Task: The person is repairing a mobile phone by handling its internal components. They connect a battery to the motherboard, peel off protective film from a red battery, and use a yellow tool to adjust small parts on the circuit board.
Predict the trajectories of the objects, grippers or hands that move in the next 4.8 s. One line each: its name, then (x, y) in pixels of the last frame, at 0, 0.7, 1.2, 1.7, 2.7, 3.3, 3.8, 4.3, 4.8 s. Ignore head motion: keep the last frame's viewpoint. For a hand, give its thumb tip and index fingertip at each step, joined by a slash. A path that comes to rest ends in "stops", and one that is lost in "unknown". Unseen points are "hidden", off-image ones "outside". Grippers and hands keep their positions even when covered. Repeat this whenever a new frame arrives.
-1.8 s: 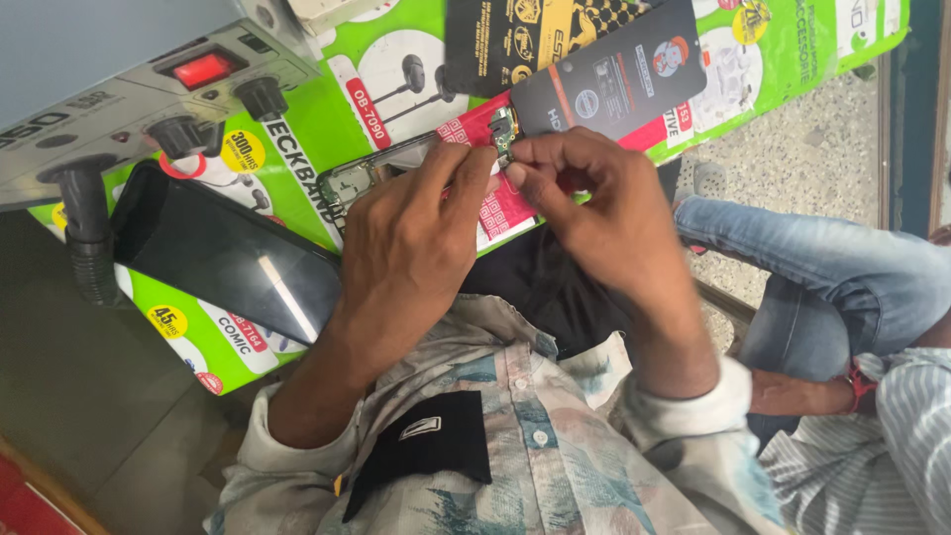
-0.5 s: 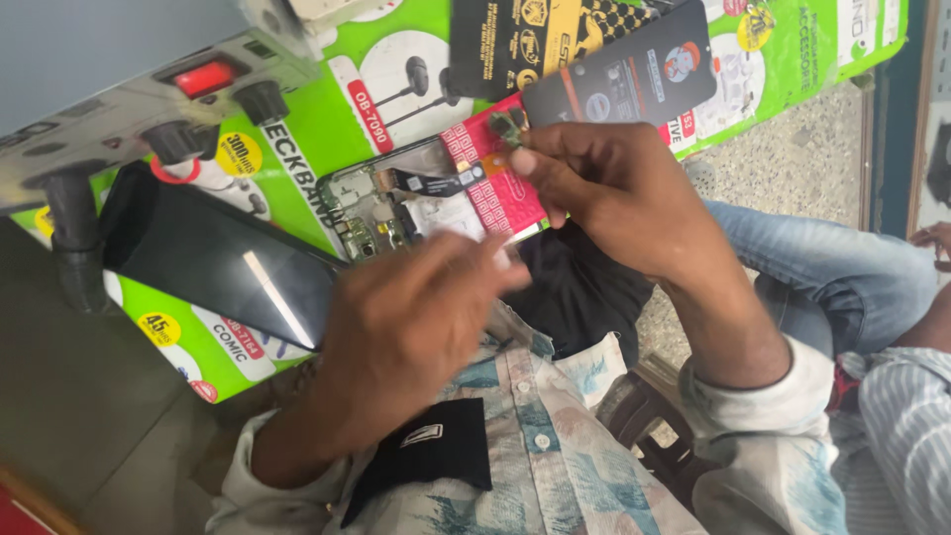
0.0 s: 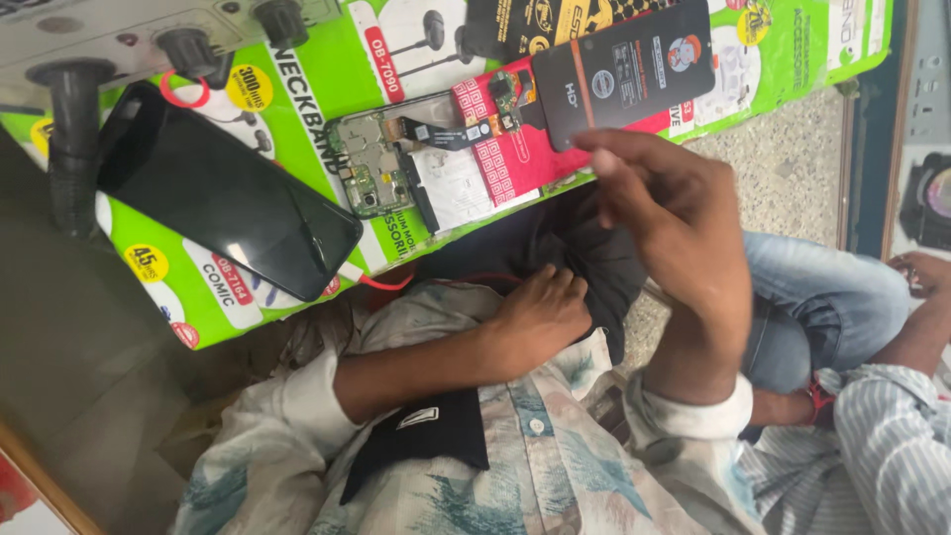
opened phone chassis with motherboard: (422, 149) (422, 149) (415, 127) (417, 122) (420, 148) (419, 146) stops
white phone battery: (452, 184) (452, 184) (452, 184) (452, 184) (465, 190) (464, 191) (473, 188) (481, 181) (481, 175)
flat red packaging box: (542, 141) (542, 141) (542, 141) (542, 141) (555, 133) (551, 130) (558, 130) (558, 122) (557, 122)
left hand: (568, 325)/(565, 320) (435, 246)/(416, 190) (419, 216)/(405, 126) (401, 201)/(396, 136) (405, 209)/(384, 123) (420, 226)/(386, 150) (406, 223)/(431, 187) (410, 217)/(424, 197) (408, 214)/(428, 195)
right hand: (600, 163)/(583, 148) (513, 210)/(510, 187) (526, 212)/(511, 182) (483, 210)/(475, 197) (497, 213)/(490, 202) (466, 203)/(467, 158) (478, 195)/(466, 163) (491, 193)/(467, 169) (497, 195)/(481, 182)

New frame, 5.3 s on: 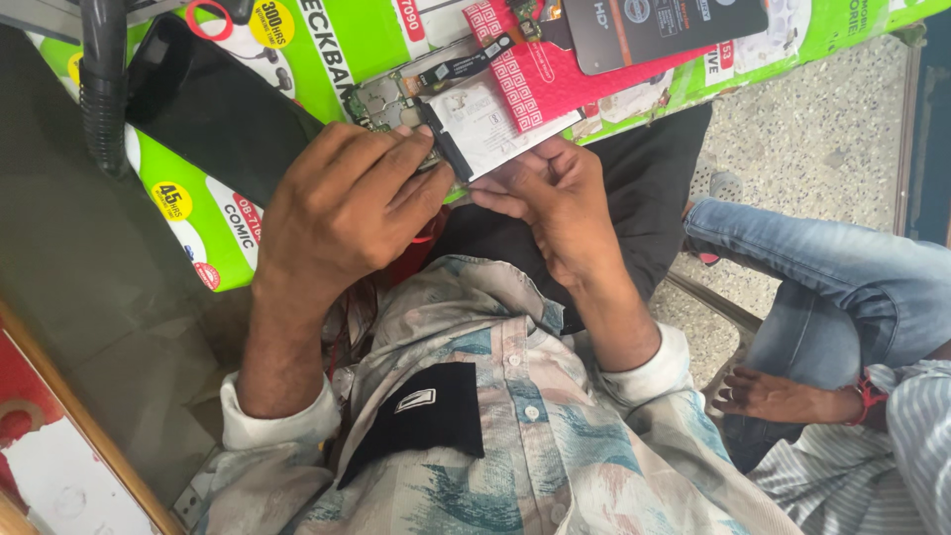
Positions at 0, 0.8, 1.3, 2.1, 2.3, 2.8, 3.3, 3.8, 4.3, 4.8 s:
white phone battery: (487, 125) (495, 109) (488, 105) (488, 111) (489, 109) (500, 123) (495, 125) stops
replacement phone display with flex cable: (661, 18) (652, 37) (659, 31) (673, 20) (670, 17) (675, 20) (676, 28) (675, 32) (673, 34) (671, 41)
left hand: (428, 176)/(441, 157) (427, 171)/(447, 145) (422, 177)/(440, 146) (421, 181)/(442, 151) (417, 181)/(440, 151) (422, 197)/(449, 162) (417, 192)/(438, 171) (417, 204)/(437, 173) (415, 202)/(436, 175) (415, 210)/(435, 183)
right hand: (505, 160)/(491, 145) (501, 153)/(495, 133) (498, 146)/(495, 127) (495, 148)/(487, 128) (495, 152)/(485, 130) (486, 175)/(486, 134) (470, 195)/(473, 149) (469, 202)/(468, 164) (469, 202)/(466, 171) (466, 210)/(470, 170)

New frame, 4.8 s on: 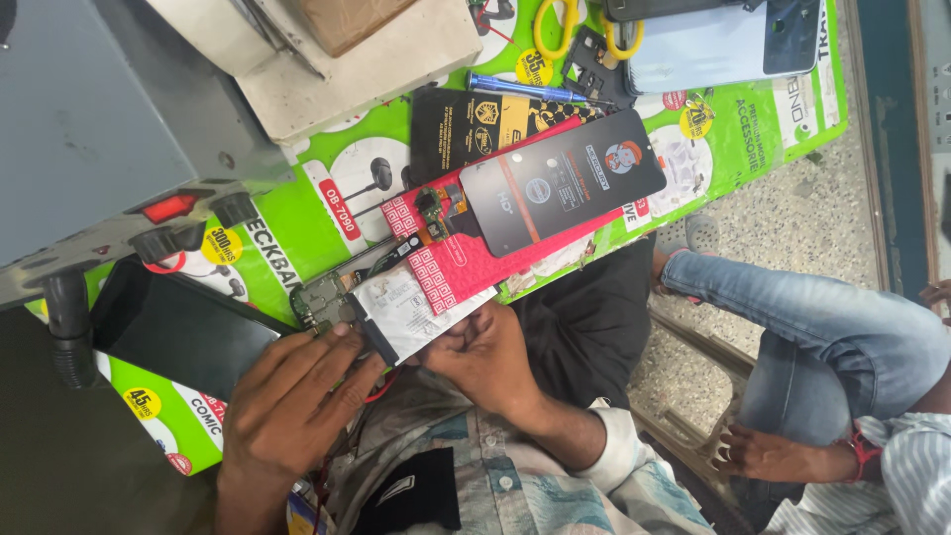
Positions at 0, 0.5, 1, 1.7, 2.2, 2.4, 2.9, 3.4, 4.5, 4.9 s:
opened phone chassis with motherboard: (371, 275) (370, 275) (372, 286) (352, 293) (356, 284) (358, 300) (394, 282) (400, 278) (343, 283) (329, 298)
white phone battery: (410, 306) (410, 306) (400, 317) (400, 317) (400, 317) (400, 317) (400, 317) (416, 308) (359, 342) (359, 342)
replacement phone display with flex cable: (562, 181) (561, 179) (560, 191) (542, 201) (540, 200) (544, 202) (555, 214) (553, 219) (502, 242) (502, 242)
flat red packaging box: (502, 220) (503, 219) (508, 229) (507, 222) (501, 220) (503, 221) (526, 226) (548, 229) (508, 235) (508, 235)
left hand: (361, 376)/(373, 353) (363, 375)/(373, 352) (358, 368)/(363, 346) (344, 354)/(316, 259) (337, 355)/(289, 265) (380, 392)/(334, 248) (424, 348)/(382, 205) (412, 340)/(386, 240) (308, 354)/(261, 266) (299, 366)/(243, 289)
right hand: (415, 349)/(413, 314) (416, 347)/(414, 310) (499, 376)/(484, 352) (549, 268)/(497, 181) (558, 255)/(531, 162) (598, 244)/(581, 137) (596, 251)/(550, 143) (627, 248)/(593, 148) (641, 233)/(686, 151) (642, 216)/(671, 168)

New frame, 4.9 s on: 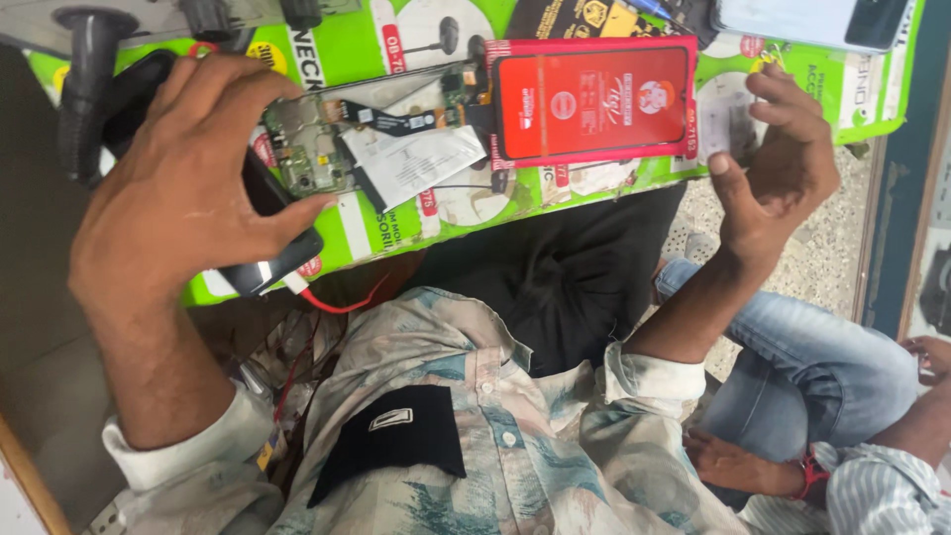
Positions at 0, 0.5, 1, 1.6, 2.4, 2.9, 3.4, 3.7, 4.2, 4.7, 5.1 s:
opened phone chassis with motherboard: (379, 131) (487, 124) stops
replacement phone display with flex cable: (590, 104) (590, 104) (590, 104) (620, 103) stops
flat red packaging box: (590, 110) (590, 110) (590, 110) (622, 113) (621, 104) stops
blue screwdriver: (651, 6) (651, 6) (651, 6) (651, 6) (683, 19) outside hidden hidden hidden hidden hidden
left hand: (319, 206)/(289, 89) (320, 222)/(257, 79) (455, 206)/(445, 28) (492, 201)/outside (528, 185)/outside (544, 111)/(552, 41) (531, 131)/(537, 54) (545, 59)/(532, 43) (521, 52)/(507, 37) (533, 50)/(512, 32) (536, 64)/(520, 46)
right hand: (713, 153)/(758, 109) (762, 148)/(776, 145) (775, 130)/(785, 127) (673, 189)/(725, 36) (713, 55)/(737, 15) outside unknown

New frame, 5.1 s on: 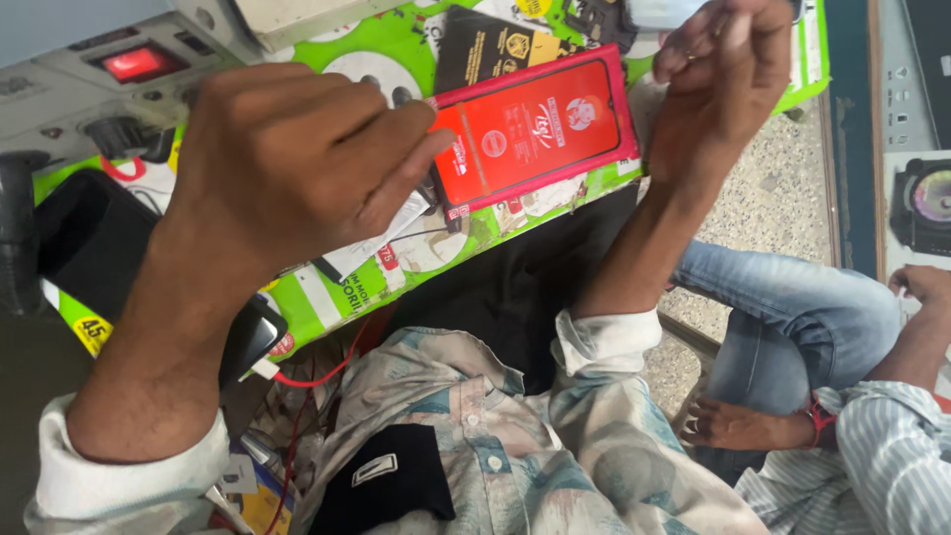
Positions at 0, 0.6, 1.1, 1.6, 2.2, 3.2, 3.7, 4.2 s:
left hand: (429, 138)/(408, 129) (385, 96)/(366, 109) (433, 135)/(393, 140) (372, 104)/(369, 103) (383, 212)/(384, 167) (339, 140)/(346, 119) (344, 140)/(350, 125) (348, 141)/(354, 127)
right hand: (741, 24)/(737, 16) (712, 28)/(704, 28) (655, 218)/(615, 198) (657, 200)/(634, 188) (655, 191)/(633, 182) (675, 168)/(708, 182) (685, 143)/(677, 195) (714, 160)/(670, 196)

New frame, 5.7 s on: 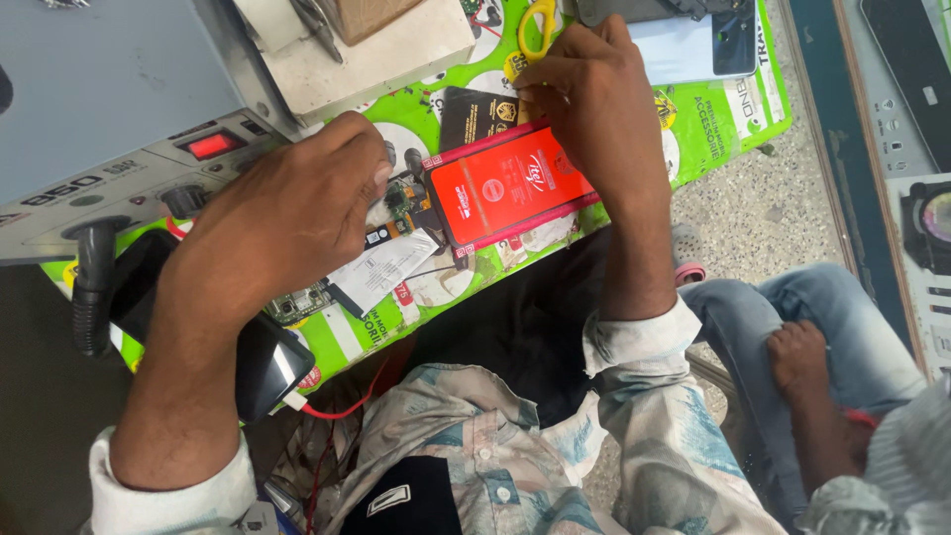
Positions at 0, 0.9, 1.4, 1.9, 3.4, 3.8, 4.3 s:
tiny thin dark strip: hidden (448, 157) (442, 155) (433, 168) (417, 139) (419, 151) (429, 153)
left hand: (371, 189)/(364, 175) (441, 190)/(428, 168) (429, 181)/(422, 178) (430, 190)/(424, 184) (399, 160)/(389, 155) (401, 162)/(389, 157) (415, 167)/(400, 165)
right hand: (535, 94)/(524, 75) (468, 155)/(448, 139) (461, 172)/(459, 151) (457, 173)/(452, 161) (450, 117)/(443, 93) (459, 148)/(455, 124) (444, 167)/(445, 156)

